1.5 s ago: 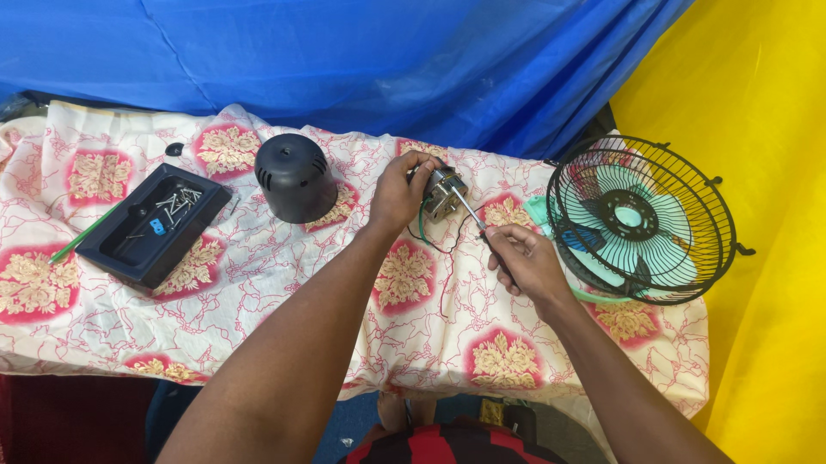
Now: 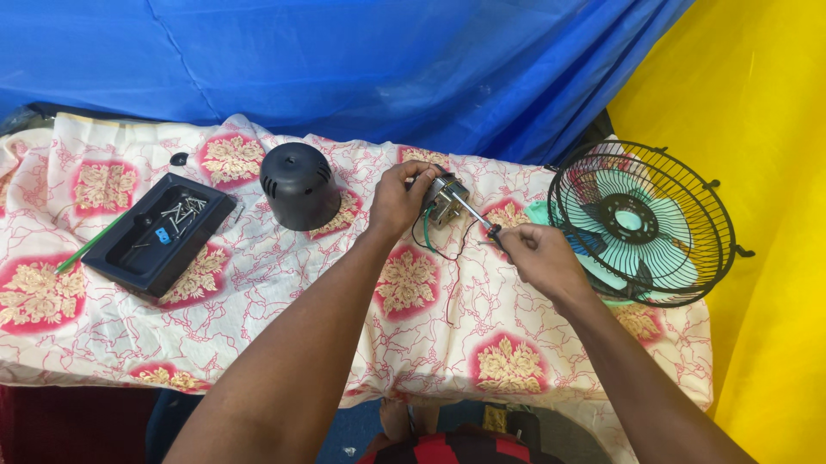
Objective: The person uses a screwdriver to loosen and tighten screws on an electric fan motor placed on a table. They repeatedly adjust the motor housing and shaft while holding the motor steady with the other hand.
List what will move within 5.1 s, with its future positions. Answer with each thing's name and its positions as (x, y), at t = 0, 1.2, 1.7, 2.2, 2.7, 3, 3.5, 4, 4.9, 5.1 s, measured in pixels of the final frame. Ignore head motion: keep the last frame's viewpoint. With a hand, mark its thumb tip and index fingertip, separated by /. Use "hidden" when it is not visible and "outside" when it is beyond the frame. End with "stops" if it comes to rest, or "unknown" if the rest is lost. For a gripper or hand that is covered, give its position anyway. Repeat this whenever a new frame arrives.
screwdriver with black and red handle: (490, 228) (491, 228) (492, 229) (491, 227) (493, 227) (496, 223) (498, 225) (494, 228) (507, 211) (492, 183)
right hand: (501, 234)/(496, 247) (489, 244)/(508, 252) (490, 243)/(505, 260) (495, 237)/(504, 252) (498, 239)/(508, 251) (499, 244)/(516, 240) (499, 248)/(516, 227) (493, 248)/(515, 234) (498, 230)/(505, 234) (468, 199)/(471, 202)

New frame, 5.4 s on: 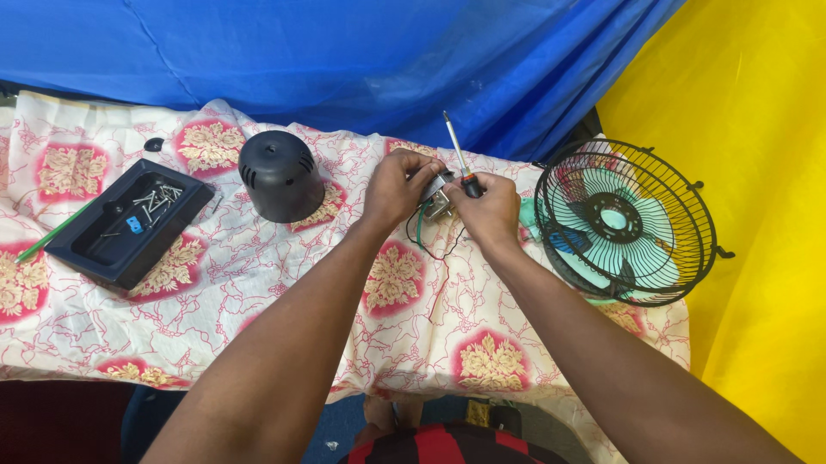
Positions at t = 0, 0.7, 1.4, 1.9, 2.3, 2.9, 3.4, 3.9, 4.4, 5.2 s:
screwdriver with black and red handle: (466, 174) (473, 181) (474, 159) (469, 148) (478, 136) (440, 132) (453, 121) (427, 123) (393, 102) (329, 102)
metal fan motor with wires: (436, 193) (437, 192) (415, 199) stops
long silver screw: hidden hidden (444, 158) (450, 156) (445, 147) (423, 135) (421, 133) (403, 119) (365, 121) (301, 125)
left hand: (439, 165)/(439, 164) (425, 152)/(426, 149) (440, 153)/(442, 146) (442, 149)/(444, 139) (435, 140)/(435, 132) (413, 130)/(413, 122) (411, 127)/(414, 122) (399, 114)/(399, 111) (368, 99)/(374, 102) (286, 94)/(298, 91)
right hand: (447, 186)/(454, 191) (459, 196)/(464, 203) (455, 176)/(463, 181) (449, 165)/(458, 169) (458, 143)/(458, 143) (420, 139)/(426, 139) (428, 120)/(429, 141) (402, 119)/(411, 146) (363, 101)/(380, 120) (298, 101)/(301, 129)

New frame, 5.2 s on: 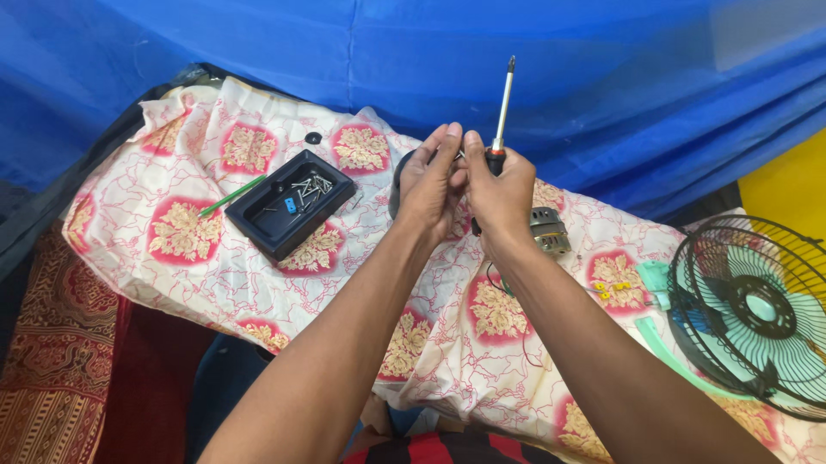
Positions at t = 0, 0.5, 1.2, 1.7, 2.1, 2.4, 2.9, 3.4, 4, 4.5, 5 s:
screwdriver with black and red handle: (498, 142) (391, 138) (353, 144) (456, 144) (608, 229) (611, 242) (608, 230) (605, 258) (602, 273) (599, 278) (595, 268)
black dome-shaped motor cover: (403, 184) (403, 184) (403, 184) (426, 184) (443, 184) (419, 175) (425, 183) stops
long silver screw: (460, 156) (361, 154) hidden hidden hidden hidden hidden hidden hidden hidden hidden
left hand: (455, 127)/(457, 122) (351, 133)/(345, 120) (282, 166)/(278, 157) (416, 155)/(416, 144) (531, 209)/(534, 198) (512, 203)/(505, 186) (567, 257)/(548, 194) (573, 235)/(546, 197) (568, 239)/(544, 207) (571, 241)/(548, 210) (567, 241)/(540, 204)
right hand: (470, 136)/(463, 161) (359, 131)/(362, 158) (331, 147)/(347, 172) (432, 138)/(437, 149) (588, 223)/(588, 233) (591, 243)/(593, 246) (594, 241)/(609, 227) (605, 277)/(610, 259) (604, 285)/(598, 270) (617, 271)/(602, 284) (598, 269)/(599, 296)

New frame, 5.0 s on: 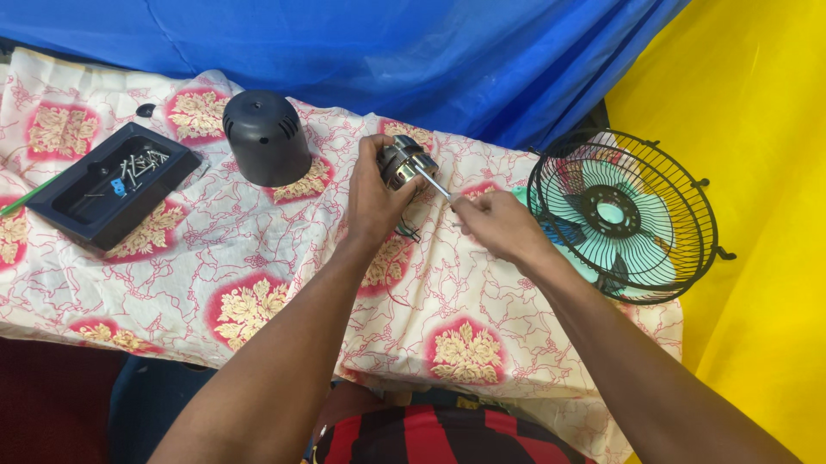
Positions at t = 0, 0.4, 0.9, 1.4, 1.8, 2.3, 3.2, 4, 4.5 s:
screwdriver with black and red handle: (454, 201) (455, 198) (449, 198) (451, 206) (451, 206) (447, 204) (441, 204) (433, 206) (428, 211)
metal fan motor with wires: (405, 164) (406, 164) (403, 166) (402, 166) (401, 166) (397, 167) (392, 169) (384, 167) (385, 169)
left hand: (424, 178)/(390, 144) (425, 176)/(387, 145) (419, 179)/(389, 149) (417, 182)/(392, 147) (417, 184)/(391, 150) (413, 185)/(387, 155) (409, 187)/(379, 154) (397, 190)/(368, 159) (399, 190)/(364, 160)
right hand: (455, 201)/(465, 229) (449, 210)/(469, 213) (450, 203)/(461, 225) (449, 217)/(465, 235) (454, 210)/(467, 229) (448, 210)/(464, 218) (441, 215)/(458, 221) (430, 224)/(456, 208) (422, 230)/(455, 225)

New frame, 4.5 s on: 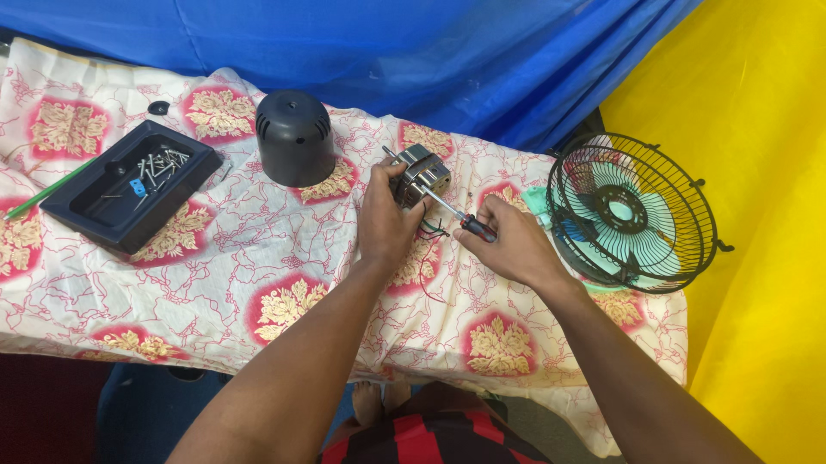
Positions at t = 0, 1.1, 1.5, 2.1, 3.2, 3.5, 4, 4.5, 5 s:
right hand: (457, 237)/(487, 232) (459, 241)/(490, 236) (459, 244)/(489, 243) (468, 241)/(491, 239) (480, 231)/(494, 235) (471, 243)/(495, 232) (482, 230)/(485, 234) (484, 221)/(485, 238) (473, 233)/(482, 241)

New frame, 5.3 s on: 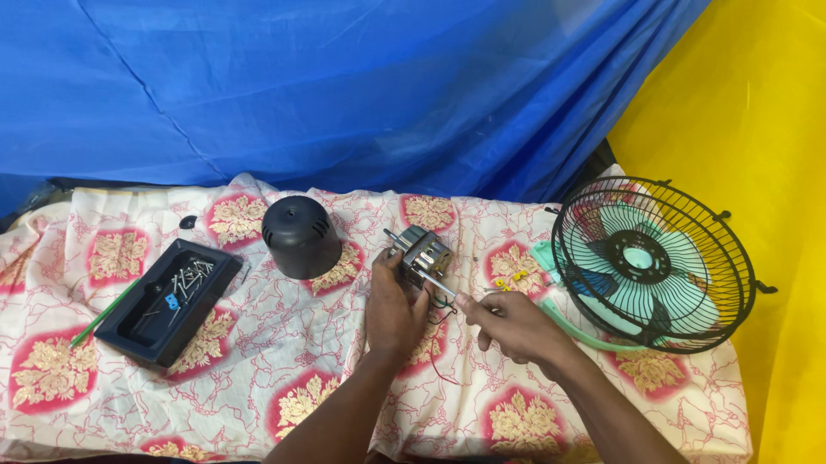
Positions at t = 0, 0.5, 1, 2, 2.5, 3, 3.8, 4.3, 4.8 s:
screwdriver with black and red handle: (460, 299) (463, 299) (456, 305) (447, 312) (444, 285) (466, 300) stops
right hand: (463, 301)/(475, 330) (478, 295)/(477, 325) (465, 298)/(462, 329) (442, 313)/(456, 332) (469, 295)/(454, 287) (484, 320)/(478, 299) (479, 314)/(470, 299) (480, 315)/(470, 302) (468, 324)/(473, 299)

